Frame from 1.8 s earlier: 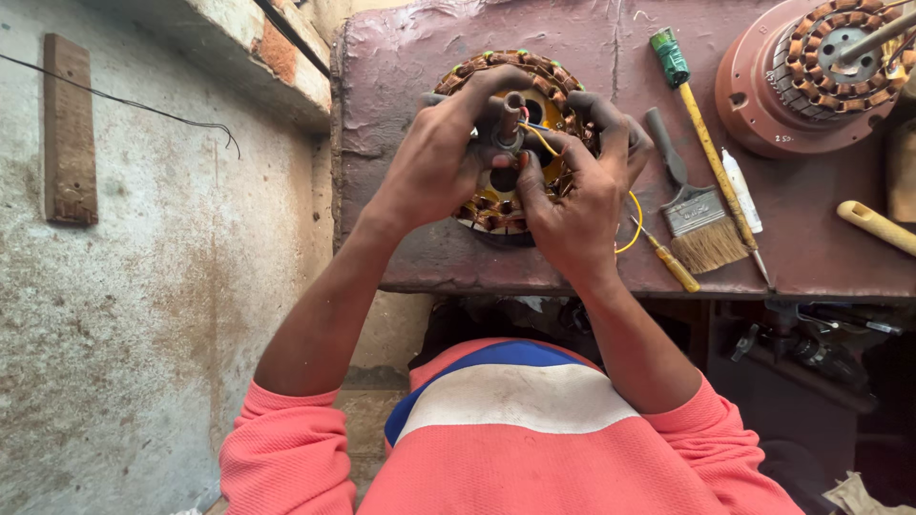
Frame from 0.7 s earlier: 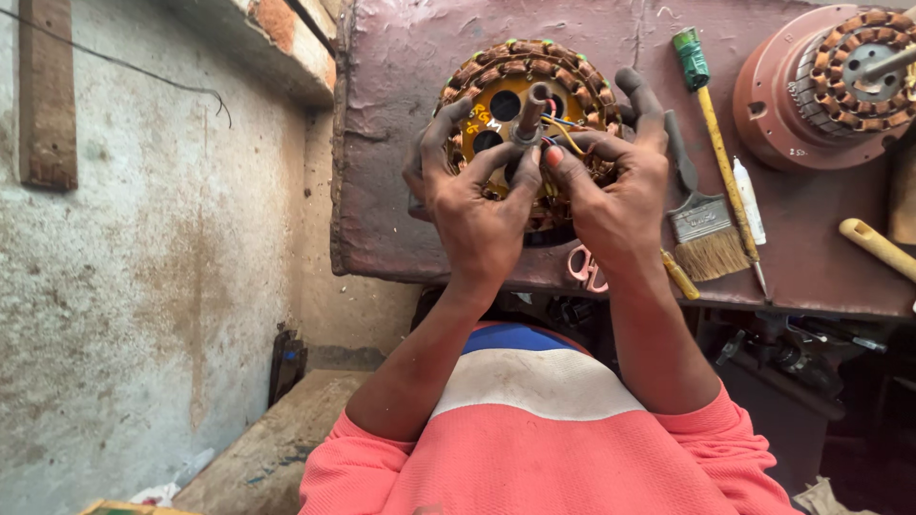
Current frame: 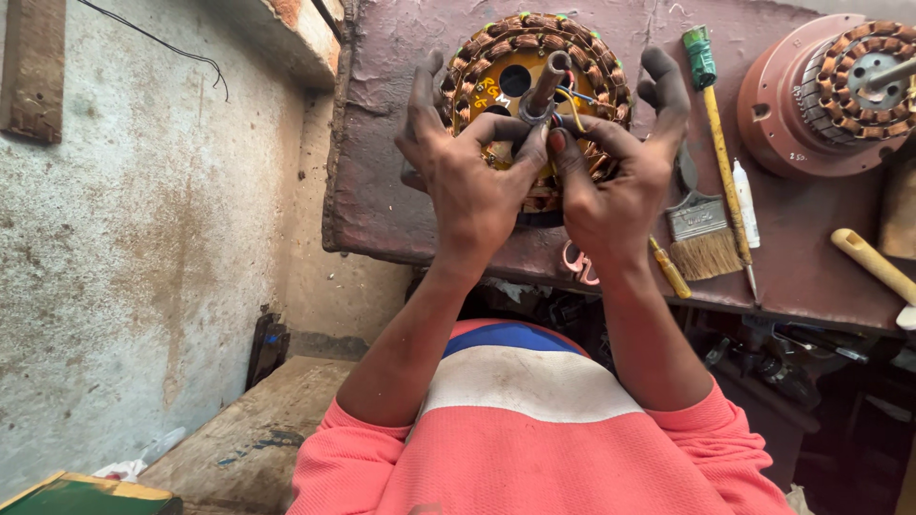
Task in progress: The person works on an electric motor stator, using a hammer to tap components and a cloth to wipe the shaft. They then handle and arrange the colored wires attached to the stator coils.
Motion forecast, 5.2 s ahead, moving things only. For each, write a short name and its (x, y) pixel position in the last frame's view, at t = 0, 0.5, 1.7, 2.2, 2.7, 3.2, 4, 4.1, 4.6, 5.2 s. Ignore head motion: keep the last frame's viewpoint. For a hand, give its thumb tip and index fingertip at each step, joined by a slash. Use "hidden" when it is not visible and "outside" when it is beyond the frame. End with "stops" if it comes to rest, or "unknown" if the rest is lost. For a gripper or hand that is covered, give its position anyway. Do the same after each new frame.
large copper-wound stator with gold plate: (534, 109) (534, 105) (557, 119) (558, 119) (555, 112) (541, 114) stops
left hand: (544, 142)/(518, 136) (545, 151)/(531, 127) (585, 89)/(593, 84) (591, 81)/(598, 69) (586, 70)/(584, 39) (565, 53)/(564, 34) (569, 67)/(573, 68) (562, 64)/(579, 57) (578, 66)/(589, 52) (590, 74)/(605, 56)
right hand: (553, 135)/(564, 115) (563, 147)/(557, 132) (565, 127)/(589, 108) (564, 138)/(580, 115) (551, 140)/(565, 113) (550, 128)/(572, 111) (558, 135)/(567, 108) (556, 140)/(560, 113) (555, 136)/(565, 113) (547, 132)/(568, 93)

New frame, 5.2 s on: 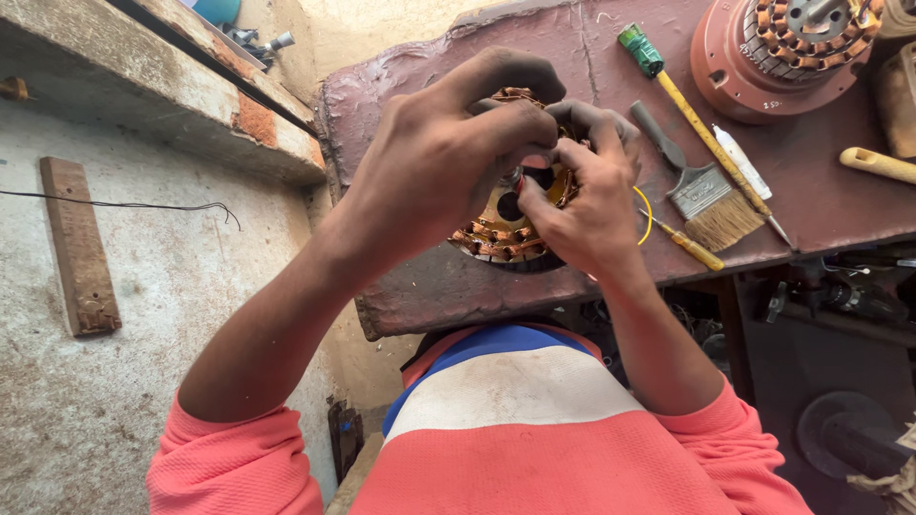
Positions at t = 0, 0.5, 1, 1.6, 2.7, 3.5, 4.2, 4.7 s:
large copper-wound stator with gold plate: (512, 175) (511, 172) (509, 181) (521, 178) (539, 180) (508, 172) (490, 176) (389, 169)
left hand: (540, 144)/(547, 129) (521, 159)/(510, 113) (515, 111)/(515, 100) (503, 101)/(512, 91) (535, 130)/(537, 120) (455, 161)/(442, 133) (481, 169)/(436, 116) (413, 132)/(460, 60)
right hand: (522, 184)/(527, 146) (521, 175)/(528, 159) (523, 180)/(529, 155) (527, 188)/(533, 156) (532, 190)/(540, 163) (525, 175)/(552, 119) (578, 137)/(581, 103) (443, 261)/(508, 209)

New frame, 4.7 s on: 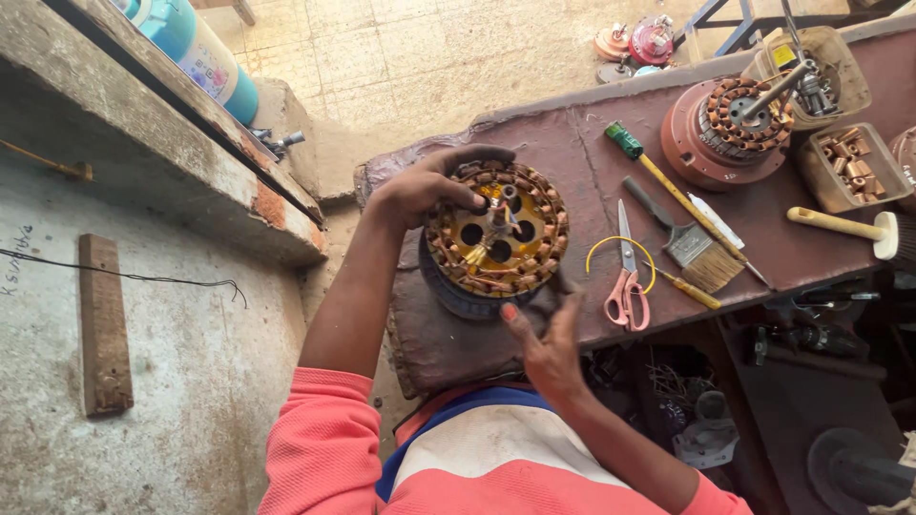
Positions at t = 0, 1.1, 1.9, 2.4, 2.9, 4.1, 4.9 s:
large copper-wound stator with gold plate: (497, 229) (489, 247) (494, 251) (484, 224) stops
black twin test cable: (129, 275) (129, 275) (129, 275) outside (38, 203) (112, 328) (208, 302)
left hand: (477, 208)/(509, 156) (512, 248)/(514, 237) (446, 242)/(425, 221) outside outside (333, 324)/(359, 337) (432, 304)/(440, 298)
right hand: (507, 311)/(551, 266) (568, 223)/(577, 229) (546, 249)/(527, 235) (459, 305)/(460, 300) (351, 365)/(356, 357) (381, 377)/(384, 385) (498, 350)/(499, 336)

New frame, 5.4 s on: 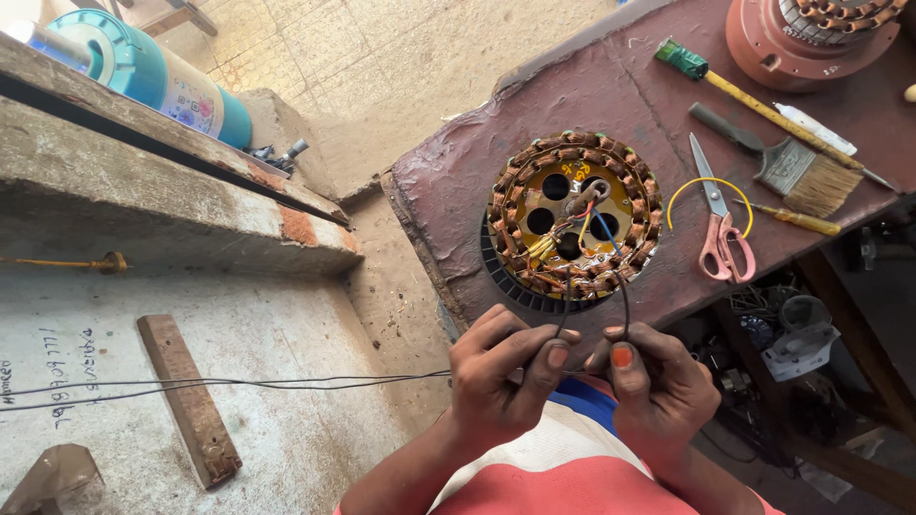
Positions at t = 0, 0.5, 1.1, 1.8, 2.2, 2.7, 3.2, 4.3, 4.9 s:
large copper-wound stator with gold plate: (574, 215) (574, 215) (574, 215) (574, 215) (574, 215) (574, 215) (561, 223) (554, 250) (552, 251)
black twin test cable: (315, 382) (287, 398) (278, 404) (257, 448) (258, 467) (162, 501) outside stops
left hand: (564, 343)/(568, 333) (560, 342)/(562, 330) (500, 281)/(518, 276) (527, 249)/(527, 252) (448, 365)/(456, 355) (417, 307)/(403, 295) (573, 166)/(567, 136) (552, 265)/(540, 251) (551, 237)/(570, 220)
right hand: (622, 351)/(619, 333) (614, 349)/(613, 332) (614, 344)/(612, 330) (617, 341)/(613, 327) (514, 368)/(515, 351) (510, 390)/(525, 383) (536, 362)/(537, 352) (551, 334)/(549, 330) (561, 331)/(557, 328)

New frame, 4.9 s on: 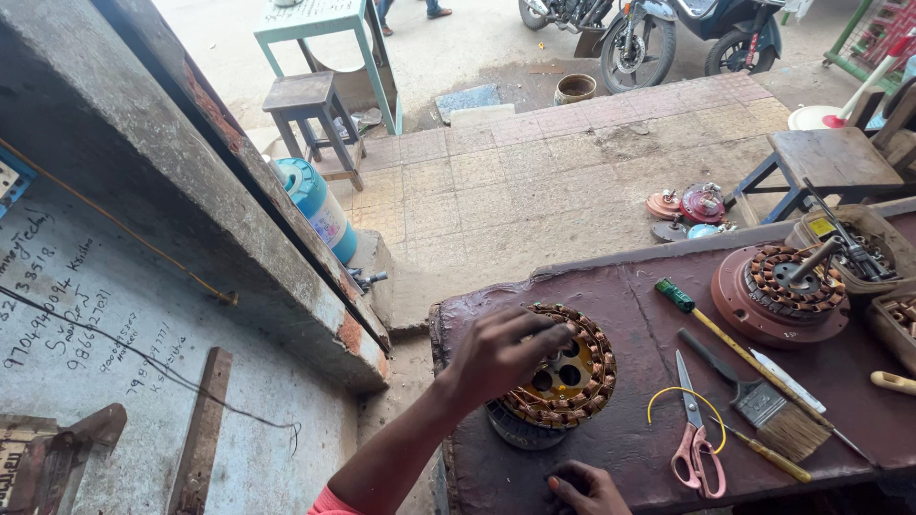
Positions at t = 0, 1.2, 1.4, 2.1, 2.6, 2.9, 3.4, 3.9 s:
left hand: (553, 345)/(568, 333) (576, 333)/(578, 322) (575, 329)/(581, 316) (562, 309)/(560, 278) (570, 333)/(581, 322) (577, 332)/(594, 330) (576, 317)/(585, 313) (545, 342)/(546, 317)
right hand: (551, 481)/(548, 479) (562, 463)/(558, 462) (562, 463)/(559, 460) (561, 461)/(557, 458) (560, 463)/(556, 461) (560, 461)/(556, 459) (561, 462)/(557, 460) (576, 497)/(573, 485)

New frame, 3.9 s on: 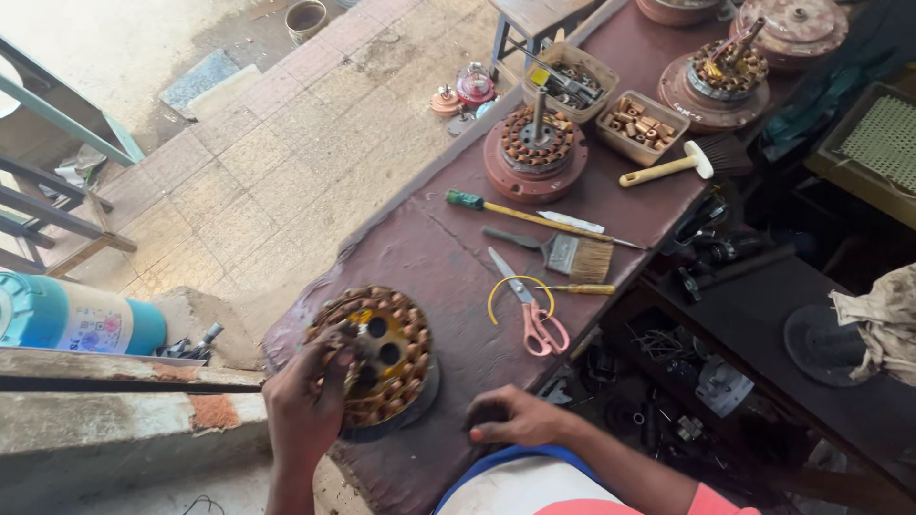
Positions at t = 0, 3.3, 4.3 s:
large copper-wound stator with gold plate: (368, 358) outside outside
small copper-wound stator with yellow centre: (727, 72) (727, 72) (770, 14)
left hand: (346, 353)/(335, 328) outside outside
right hand: (473, 438)/(468, 428) (677, 148)/(677, 142) (662, 172)/(663, 168)

